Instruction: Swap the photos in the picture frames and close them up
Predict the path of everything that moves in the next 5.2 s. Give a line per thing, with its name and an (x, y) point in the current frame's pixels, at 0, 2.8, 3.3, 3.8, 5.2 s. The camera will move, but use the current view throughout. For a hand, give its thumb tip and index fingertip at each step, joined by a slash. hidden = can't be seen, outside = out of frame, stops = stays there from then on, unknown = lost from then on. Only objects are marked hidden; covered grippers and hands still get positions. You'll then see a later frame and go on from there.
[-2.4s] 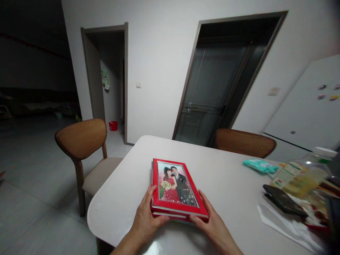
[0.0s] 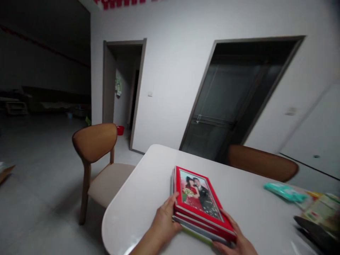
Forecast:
large red picture frame: (199, 197) hidden hidden outside outside
red picture frame with purple photo: (200, 225) (214, 203) stops
stacked light blue and green picture frames: (194, 231) (223, 241) stops

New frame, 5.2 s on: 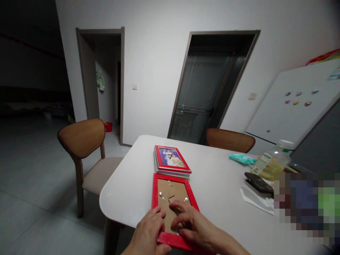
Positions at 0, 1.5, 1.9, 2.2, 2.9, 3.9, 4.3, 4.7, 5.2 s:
large red picture frame: (174, 205) (209, 239) (209, 239) (209, 239) (200, 218) (192, 220) (194, 225) (194, 225) (192, 222)
brown backing board with stand: (174, 203) (171, 196) (138, 202) (136, 206) (137, 215) stops
wedding photo of couple in red dress and dark suit: hidden (180, 210) (180, 210) (180, 210) (185, 200) (161, 214) (147, 186) (192, 213) (190, 212)
left hand: (166, 252)/(166, 235) (164, 220)/(172, 202) (130, 206)/(134, 193) (125, 206)/(131, 195) (211, 241)/(200, 203) (155, 252)/(170, 226) (139, 194)/(142, 187) (175, 224)/(166, 205) outside/(186, 238)
right hand: (183, 231)/(173, 227) (179, 206)/(173, 196) (140, 209)/(141, 200) (186, 203)/(185, 191) (203, 198)/(197, 183) (208, 212)/(204, 203) (195, 211)/(187, 204) (205, 205)/(195, 195) (201, 200)/(191, 196)

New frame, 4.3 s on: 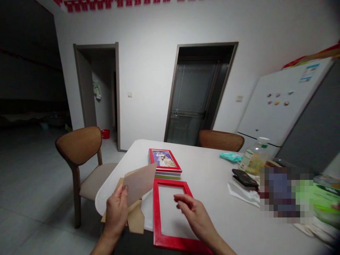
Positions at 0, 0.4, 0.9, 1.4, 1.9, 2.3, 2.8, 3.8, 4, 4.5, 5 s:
large red picture frame: (177, 212) (177, 212) (176, 212) (173, 210) (165, 204) (165, 204) (165, 204) (164, 204) stops
brown backing board with stand: (127, 211) (127, 211) (127, 211) (127, 211) (123, 202) (153, 197) (162, 200) (160, 203) stops
wedding photo of couple in red dress and dark suit: (138, 184) (178, 206) (178, 206) (173, 210) (165, 203) hidden hidden hidden hidden hidden hidden
left hand: (129, 190)/(133, 185) (160, 214)/(154, 200) (165, 252)/(172, 228) (161, 251)/(167, 229) (107, 219)/(120, 205) (147, 214)/(154, 201) (170, 227)/(168, 210) (162, 238)/(160, 223) (160, 239)/(160, 223) (160, 239)/(160, 219) (159, 240)/(159, 218)
right hand: (178, 202)/(173, 198) (188, 198)/(181, 190) (187, 195)/(179, 192) (182, 202)/(182, 192) (173, 202)/(173, 196) (176, 194)/(170, 186) (177, 220)/(175, 197) (169, 239)/(162, 228) (170, 237)/(163, 219) (175, 204)/(174, 205) (152, 195)/(150, 200)

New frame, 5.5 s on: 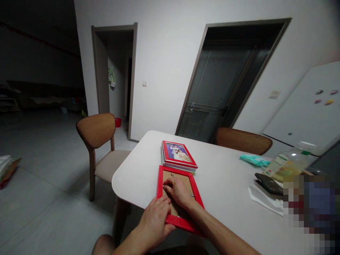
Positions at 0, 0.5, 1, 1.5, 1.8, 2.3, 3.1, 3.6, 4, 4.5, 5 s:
large red picture frame: (179, 196) (179, 197) (180, 195) (212, 185) (240, 201) (237, 196) (235, 199) stops
brown backing board with stand: (178, 195) (178, 196) (180, 195) (204, 182) hidden hidden hidden hidden hidden hidden hidden
red picture frame with purple photo: (179, 154) (179, 154) (179, 154) (179, 154) (179, 154) (179, 154) (177, 168) (177, 197) (178, 201) (177, 200) (175, 199)
left hand: (174, 230)/(174, 207) (172, 229)/(172, 206) (168, 218)/(174, 209) (211, 214)/(187, 175) (225, 214)/(218, 192) (213, 207)/(211, 190) (171, 170)/(172, 169) (197, 231)/(205, 212) (172, 215)/(171, 195) (162, 206)/(158, 182) (161, 204)/(158, 183)
right hand: (166, 185)/(163, 185) (173, 172)/(175, 175) (203, 178)/(197, 179) (206, 189)/(201, 184) (248, 192)/(248, 189) (243, 189)/(242, 186) (177, 182)/(174, 175) (202, 188)/(197, 177) (196, 203)/(194, 191) (189, 191)/(184, 190) (161, 185)/(160, 188)

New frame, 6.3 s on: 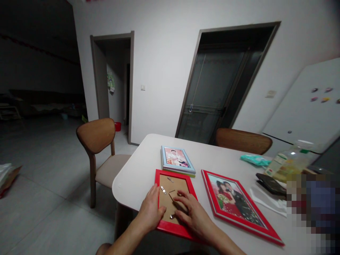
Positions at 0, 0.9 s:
brown backing board with stand: (176, 200) (145, 185)
left hand: (163, 208)/(160, 186) (134, 179)/(134, 174)
right hand: (178, 211)/(173, 202) (187, 191)/(186, 183)

